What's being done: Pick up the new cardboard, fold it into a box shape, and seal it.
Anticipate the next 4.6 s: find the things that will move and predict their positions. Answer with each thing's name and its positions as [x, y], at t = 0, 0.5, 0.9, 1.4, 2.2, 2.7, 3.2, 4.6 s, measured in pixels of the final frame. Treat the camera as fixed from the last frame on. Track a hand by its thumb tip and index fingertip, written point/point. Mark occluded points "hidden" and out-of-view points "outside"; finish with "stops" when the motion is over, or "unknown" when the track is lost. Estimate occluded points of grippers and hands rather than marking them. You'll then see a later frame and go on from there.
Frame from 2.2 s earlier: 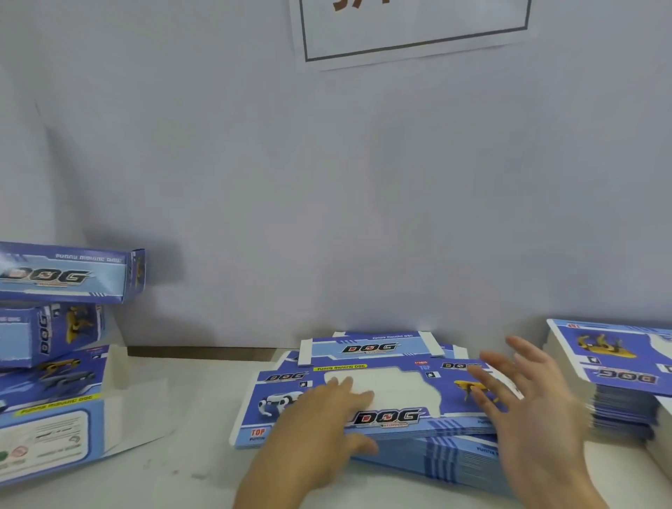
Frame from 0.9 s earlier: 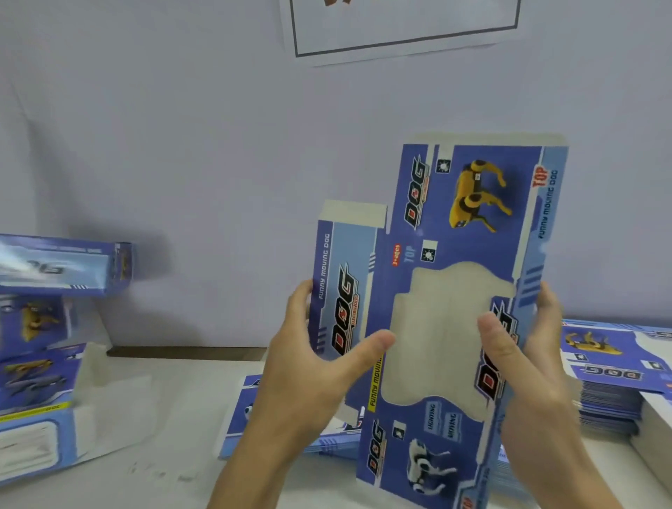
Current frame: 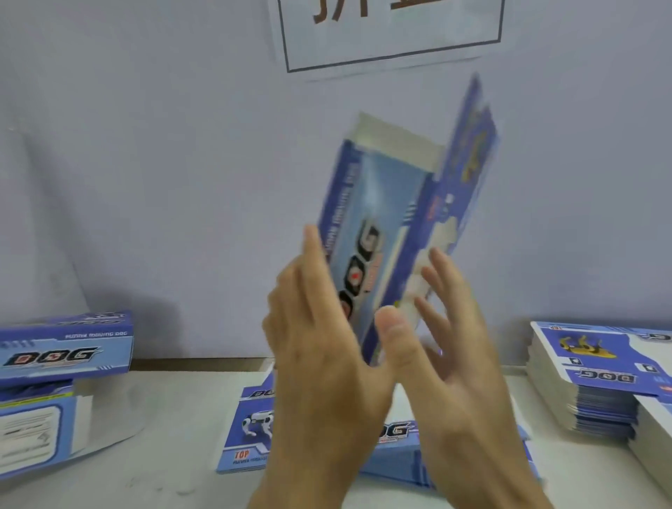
blue robot dog toy box: [388, 262] [461, 335] [400, 377] [393, 382] [410, 410] [410, 392] [412, 395] [315, 288]
left hand: [407, 319]/[312, 225] [410, 304]/[351, 246] [403, 322]/[379, 283] [388, 300]/[325, 224] [346, 293]/[354, 263] [369, 294]/[362, 277] [367, 296]/[368, 285] [256, 292]/[247, 314]
right hand: [392, 335]/[428, 235] [483, 316]/[483, 290] [393, 356]/[475, 244] [398, 357]/[466, 235] [455, 321]/[443, 306] [451, 298]/[428, 276] [457, 309]/[432, 296] [399, 305]/[371, 340]

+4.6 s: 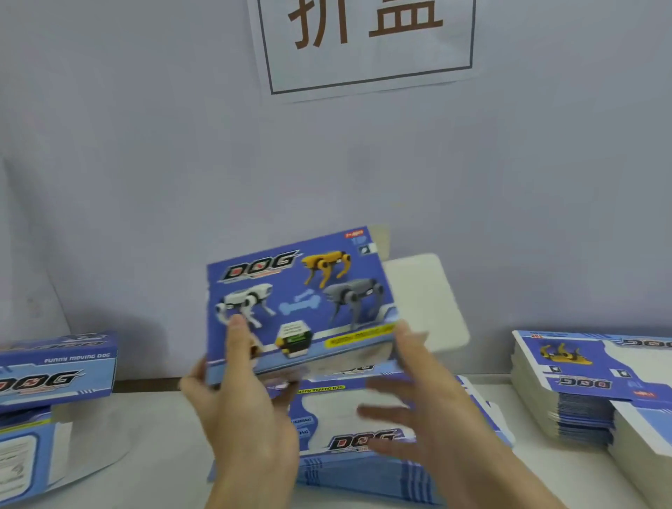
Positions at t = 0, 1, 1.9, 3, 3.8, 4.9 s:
blue robot dog toy box: [299, 306] [387, 443] [386, 445] [388, 444] [81, 227] hidden
blue robot dog toy box: [352, 420] [352, 420] [352, 420] [352, 420] [352, 420] [365, 323]
left hand: [240, 312]/[232, 333] [322, 342]/[356, 374] [338, 362]/[343, 340] [324, 352]/[347, 351] [184, 320]/[158, 297] [342, 344]/[346, 351]
right hand: [380, 323]/[356, 356] [423, 333]/[390, 363] [414, 364]/[406, 351] [424, 352]/[405, 350] [536, 368]/[519, 344] [413, 344]/[408, 336]

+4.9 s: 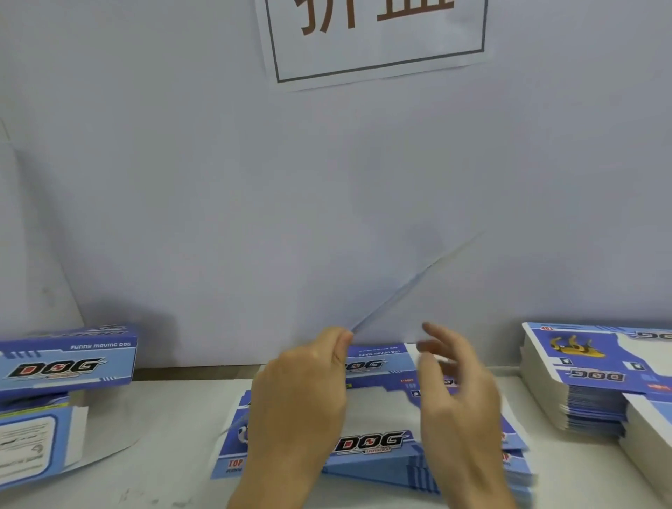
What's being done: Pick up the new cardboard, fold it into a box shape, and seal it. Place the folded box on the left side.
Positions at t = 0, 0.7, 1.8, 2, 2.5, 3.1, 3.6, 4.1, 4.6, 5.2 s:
blue robot dog toy box: [373, 313] [415, 352] [426, 290] [418, 323] [391, 388] [394, 402] [409, 421] [398, 415] [393, 417] [393, 412]
left hand: [349, 333]/[353, 341] [365, 336]/[340, 301] [366, 291]/[430, 299] [378, 294]/[382, 273] [400, 330]/[354, 270] [386, 316]/[342, 256] [342, 315]/[351, 288] [352, 307]/[344, 306] [334, 294]/[344, 291] [346, 320]/[362, 326]
right hand: [421, 334]/[416, 326] [434, 336]/[483, 269] [360, 348]/[420, 239] [409, 317]/[419, 304] [410, 329]/[462, 251] [406, 350]/[457, 245] [448, 302]/[446, 290] [416, 333]/[398, 317] [418, 301]/[414, 302] [436, 345]/[419, 339]

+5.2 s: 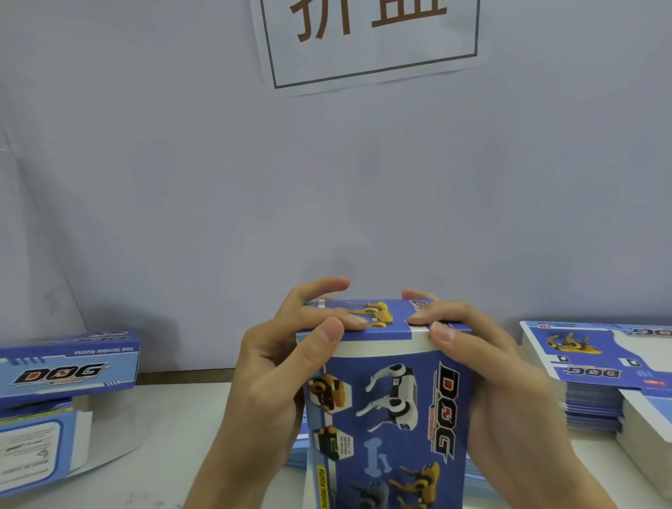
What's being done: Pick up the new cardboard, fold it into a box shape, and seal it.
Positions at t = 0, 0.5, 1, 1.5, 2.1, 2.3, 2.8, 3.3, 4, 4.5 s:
blue robot dog toy box: [391, 409] [377, 413] [374, 399] [405, 293] [380, 399] [381, 406] [400, 421] [391, 415] [399, 411] [374, 365]
left hand: [345, 322]/[361, 328] [383, 358]/[378, 341] [343, 316]/[329, 290] [373, 327]/[352, 317] [345, 325]/[321, 299] [367, 332]/[332, 278] [346, 324]/[360, 306] [356, 323]/[348, 311] [347, 317]/[355, 306] [373, 387]/[339, 303]
right hand: [433, 344]/[417, 339] [426, 358]/[410, 338] [428, 316]/[431, 272] [415, 315]/[410, 295] [414, 360]/[442, 280] [417, 351]/[441, 269] [437, 308]/[435, 278] unknown

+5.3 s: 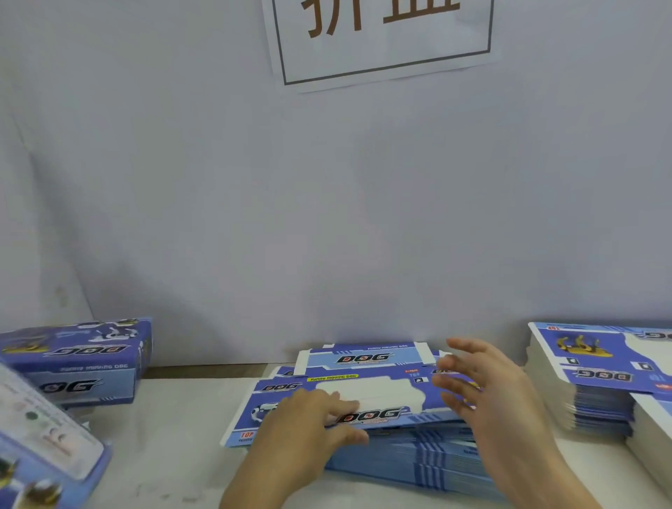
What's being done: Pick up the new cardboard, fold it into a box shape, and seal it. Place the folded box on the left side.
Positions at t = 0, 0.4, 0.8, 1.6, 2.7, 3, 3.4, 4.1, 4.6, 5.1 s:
blue robot dog toy box: [357, 394] [405, 368] [450, 346] [393, 318] [470, 304] [408, 383] [436, 409] [424, 432] [427, 424] [431, 414]
left hand: [368, 423]/[361, 389] [399, 381]/[400, 365] [371, 320]/[299, 259] [389, 318]/[348, 294] [456, 349]/[446, 282] [356, 294]/[312, 234] [424, 321]/[351, 233] [337, 302]/[354, 307] [320, 282]/[352, 294] [369, 305]/[371, 275]
right hand: [451, 359]/[438, 347] [402, 347]/[397, 371] [469, 339]/[462, 316] [476, 301]/[515, 255] [469, 319]/[470, 273] [471, 364]/[431, 289] [473, 294]/[512, 219] [465, 307]/[427, 295] [527, 270]/[449, 285] [481, 300]/[452, 281]

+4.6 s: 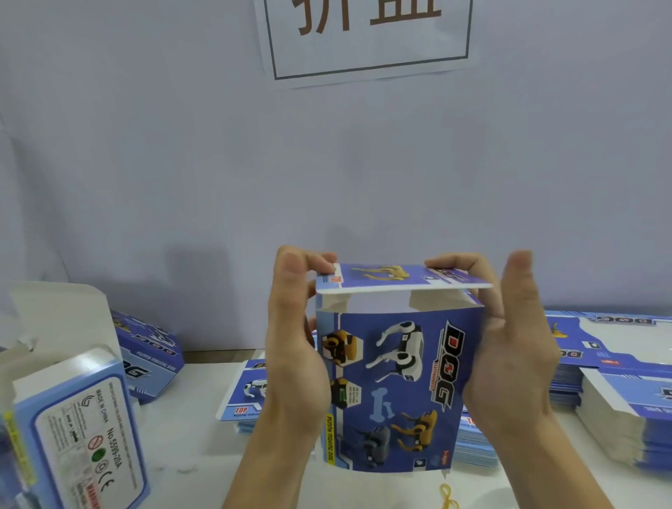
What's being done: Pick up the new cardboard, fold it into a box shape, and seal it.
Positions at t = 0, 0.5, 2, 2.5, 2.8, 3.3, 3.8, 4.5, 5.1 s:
blue robot dog toy box: [397, 373] [397, 367] [399, 368] [394, 363] [397, 364] [291, 277] [419, 271] [383, 378] [379, 401]
left hand: [311, 262]/[338, 275] [353, 283]/[355, 260] [386, 316]/[383, 285] [371, 306]/[385, 293] [373, 317]/[385, 302] [188, 270]/[191, 269] [366, 324]/[333, 281] [368, 299]/[349, 283] [341, 306]/[352, 277]
right hand: [486, 255]/[423, 269] [446, 279]/[424, 265] [448, 298]/[433, 294] [434, 309]/[418, 303] [442, 311]/[421, 312] [388, 298]/[361, 328] [438, 282]/[451, 264] [398, 302]/[407, 267] [421, 314]/[400, 294]

